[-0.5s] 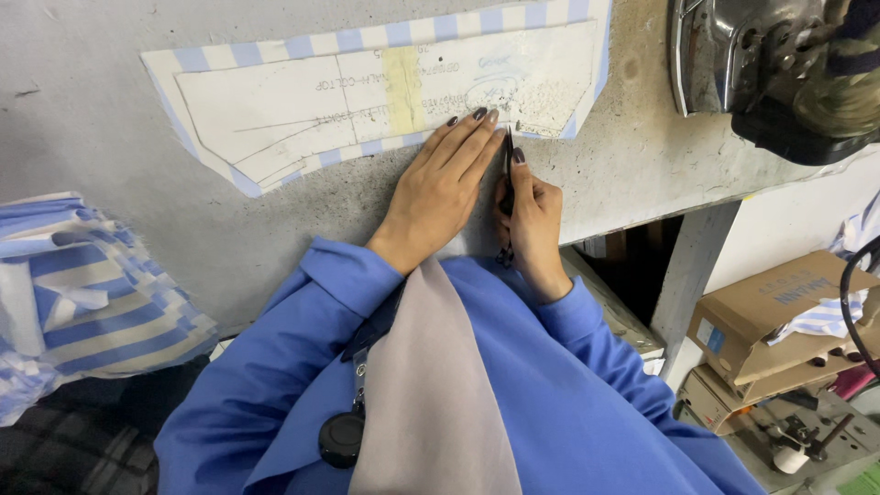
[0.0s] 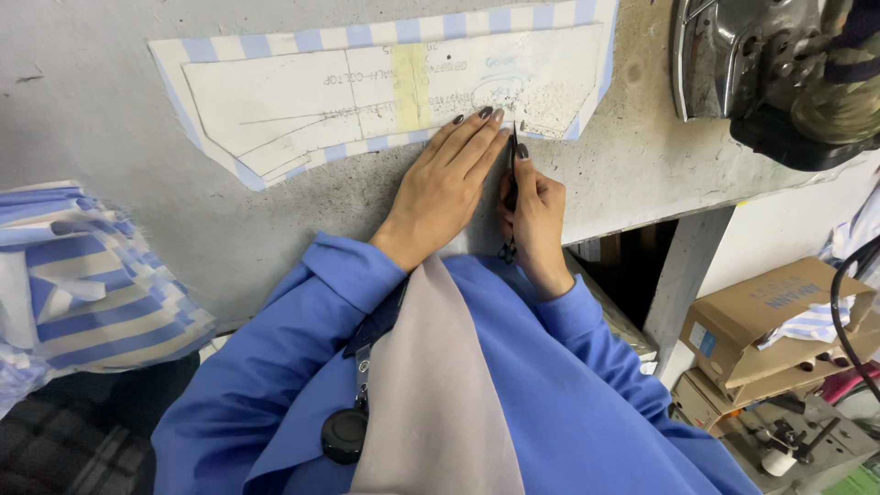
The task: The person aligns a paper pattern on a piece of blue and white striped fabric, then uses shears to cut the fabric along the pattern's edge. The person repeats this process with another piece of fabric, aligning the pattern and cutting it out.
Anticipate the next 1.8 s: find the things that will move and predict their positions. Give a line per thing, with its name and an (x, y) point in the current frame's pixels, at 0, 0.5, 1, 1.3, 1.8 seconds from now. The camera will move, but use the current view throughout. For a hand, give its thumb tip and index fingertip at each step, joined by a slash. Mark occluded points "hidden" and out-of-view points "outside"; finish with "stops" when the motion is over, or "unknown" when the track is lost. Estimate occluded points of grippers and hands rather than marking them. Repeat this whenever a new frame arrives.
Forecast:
black thread snips: (512, 169) (426, 203) (342, 212) (327, 206) (320, 208)
left hand: (482, 164)/(506, 130) (314, 186)/(329, 169) (287, 194)/(294, 168) (283, 192)/(294, 166) (282, 194)/(303, 168)
right hand: (522, 152)/(500, 197) (430, 189)/(409, 221) (350, 198)/(336, 242) (334, 193)/(328, 242) (326, 192)/(328, 237)

